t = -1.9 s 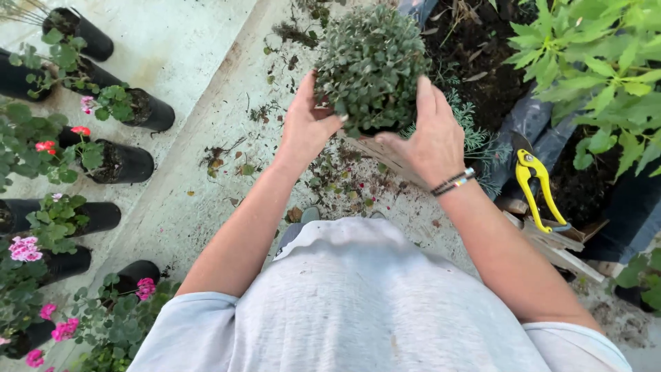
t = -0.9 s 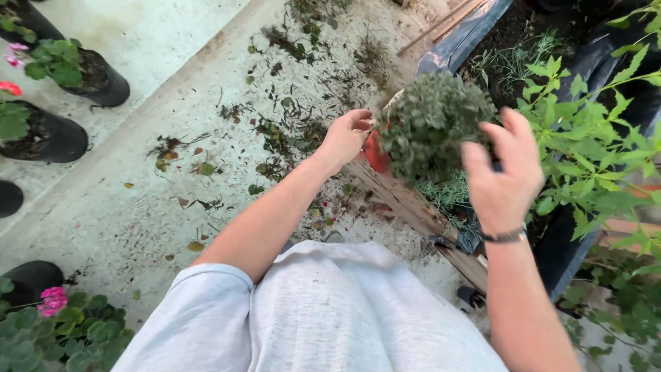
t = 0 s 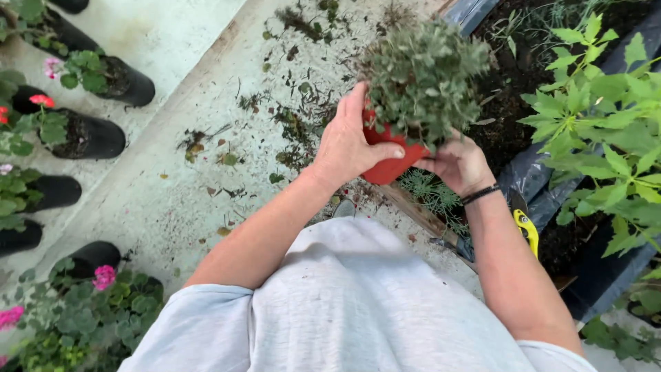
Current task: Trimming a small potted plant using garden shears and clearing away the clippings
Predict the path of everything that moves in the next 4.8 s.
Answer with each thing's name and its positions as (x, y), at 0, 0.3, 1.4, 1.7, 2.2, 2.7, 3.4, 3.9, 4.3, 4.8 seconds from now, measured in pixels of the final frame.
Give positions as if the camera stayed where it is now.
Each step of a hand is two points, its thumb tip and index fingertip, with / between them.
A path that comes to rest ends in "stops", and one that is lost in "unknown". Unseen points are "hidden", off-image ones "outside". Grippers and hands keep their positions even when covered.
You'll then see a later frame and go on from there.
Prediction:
small bushy plant in red pot: (413, 105) (412, 96) (422, 91) (424, 108) (429, 103) (407, 87) (406, 97) (413, 97) (411, 91) (409, 98)
left hand: (405, 157)/(367, 83) (408, 146)/(373, 88) (409, 143)/(391, 102) (398, 146)/(393, 113) (404, 128)/(395, 118) (387, 133)/(387, 88) (386, 145)/(394, 99) (390, 140)/(396, 95) (391, 145)/(401, 100) (387, 147)/(394, 104)
right hand: (436, 153)/(426, 127) (437, 139)/(429, 129) (424, 129)/(431, 110) (437, 143)/(445, 143) (468, 158)/(468, 169) (440, 138)/(441, 138) (430, 91)/(429, 94) (429, 105)/(421, 106) (412, 103)/(436, 94) (438, 88)/(435, 84)

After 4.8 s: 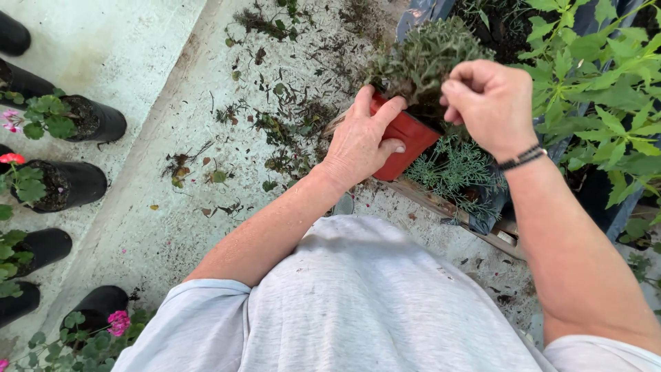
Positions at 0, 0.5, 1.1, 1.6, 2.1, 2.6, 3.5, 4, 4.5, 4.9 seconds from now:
small bushy plant in red pot: (417, 97) (419, 96) (420, 99) (424, 100) (424, 104) (414, 103) (429, 90) (420, 90) (417, 82) (419, 79)
left hand: (402, 148)/(403, 105) (399, 154)/(408, 108) (402, 151)/(408, 105) (400, 150)/(402, 106) (400, 154)/(403, 113) (396, 156)/(400, 115) (410, 146)/(417, 108) (397, 146)/(411, 83) (396, 145)/(410, 61) (397, 150)/(413, 64)
right hand: (449, 86)/(446, 83) (416, 98)/(417, 74) (448, 84)/(445, 87) (487, 182)/(474, 175) (442, 161)/(436, 157) (445, 114)/(453, 120) (426, 101)/(431, 100) (446, 94)/(441, 100) (426, 95)/(416, 96) (430, 98)/(430, 106)

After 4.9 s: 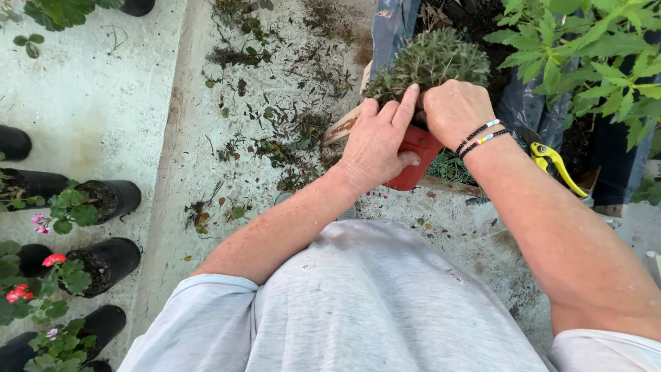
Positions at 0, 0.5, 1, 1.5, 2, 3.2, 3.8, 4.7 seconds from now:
small bushy plant in red pot: (421, 95) (420, 107) (426, 113) (427, 111) (428, 110) (435, 118) (434, 113) (422, 115)
left hand: (417, 163)/(413, 85) (415, 163)/(404, 86) (412, 172)/(404, 98) (409, 170)/(409, 94) (410, 166)/(408, 89) (422, 171)/(424, 99) (416, 164)/(413, 86) (408, 174)/(412, 97)
right hand: (434, 106)/(436, 112) (471, 123)/(466, 138) (466, 182)/(473, 189) (479, 120)/(479, 124) (487, 191)/(484, 179) (458, 136)/(481, 147) (487, 145)/(469, 136) (447, 102)/(437, 95)

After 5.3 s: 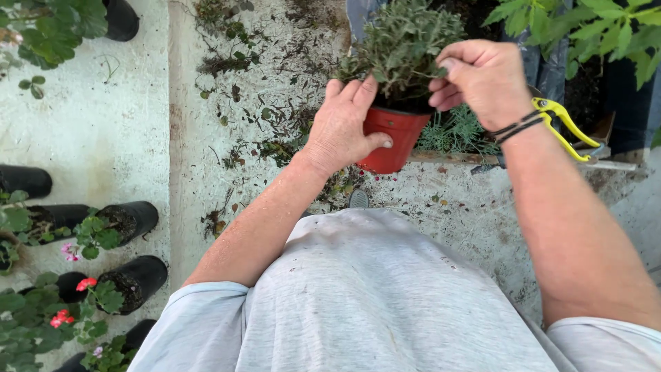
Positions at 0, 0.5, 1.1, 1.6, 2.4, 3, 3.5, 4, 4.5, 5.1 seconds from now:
small bushy plant in red pot: (401, 87) (406, 89) (397, 91) (396, 90) (394, 97) (400, 93) (405, 90) (398, 89) (405, 91) (423, 85)
left hand: (393, 147)/(374, 74) (395, 147)/(381, 75) (393, 151)/(383, 74) (393, 155)/(387, 84) (392, 155)/(389, 87) (390, 153)/(380, 96) (388, 152)/(384, 95) (383, 154)/(378, 114) (380, 140)/(380, 116) (409, 120)/(409, 102)
right hand: (442, 66)/(433, 65) (434, 108)/(426, 104) (412, 81)/(409, 88) (405, 80)/(387, 81) (413, 81)/(417, 86) (472, 23)/(474, 52) (444, 131)/(431, 130) (419, 103)/(418, 112) (389, 133)/(393, 131) (432, 124)/(430, 118)

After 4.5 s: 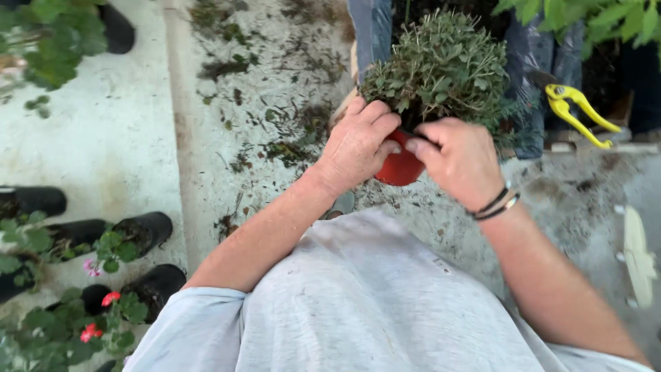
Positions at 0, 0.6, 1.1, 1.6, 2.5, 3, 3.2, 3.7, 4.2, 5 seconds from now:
small bushy plant in red pot: (423, 98) (442, 91) (427, 91) (426, 94) (430, 95) (437, 96) (442, 93) (445, 91) (433, 90) (422, 88)
yellow garden shears: (570, 106) (570, 106) (570, 106) (570, 106) (570, 106) (572, 108) (562, 105) (590, 110) (549, 82) (546, 104)
left hand: (399, 148)/(398, 125) (430, 127)/(428, 109) (409, 134)/(414, 113) (407, 136)/(419, 90) (407, 139)/(420, 95) (403, 138)/(423, 94) (407, 135)/(426, 94) (417, 139)/(431, 94) (428, 129)/(426, 91) (428, 145)/(414, 82)
right hand: (411, 144)/(414, 141) (453, 130)/(451, 123) (435, 93)/(436, 82) (438, 115)/(437, 105) (467, 122)/(467, 115) (588, 139)/(619, 105) (580, 134)/(598, 108) (573, 143)/(581, 113) (512, 98)/(496, 115) (507, 112)/(496, 128)

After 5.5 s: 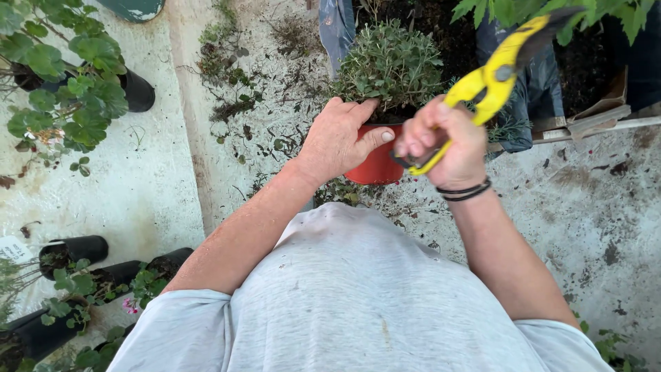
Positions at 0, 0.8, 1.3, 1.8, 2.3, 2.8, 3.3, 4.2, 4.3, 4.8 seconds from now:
small bushy plant in red pot: (384, 100) (383, 103) (387, 108) (386, 107) (394, 111) (393, 110) (399, 111) (403, 115) (400, 117) (407, 119)
yellow garden shears: (486, 90) (478, 101) (505, 105) (495, 139) (458, 128) (449, 136) (448, 136) (425, 132) (466, 132) (561, 182)
left hand: (391, 134)/(378, 105) (389, 139)/(380, 113) (386, 164)/(382, 114) (367, 153)/(369, 129) (361, 154)/(381, 132) (356, 151)/(378, 134) (367, 152)/(388, 136) (376, 152)/(391, 132) (374, 154)/(387, 127) (368, 146)/(389, 117)
right hand: (436, 112)/(430, 131) (419, 128)/(416, 137) (437, 121)/(433, 135) (488, 159)/(493, 125) (491, 127)/(485, 105) (477, 139)/(478, 114) (476, 132)/(478, 129) (408, 143)/(417, 124) (430, 150)/(443, 129) (531, 172)/(562, 177)

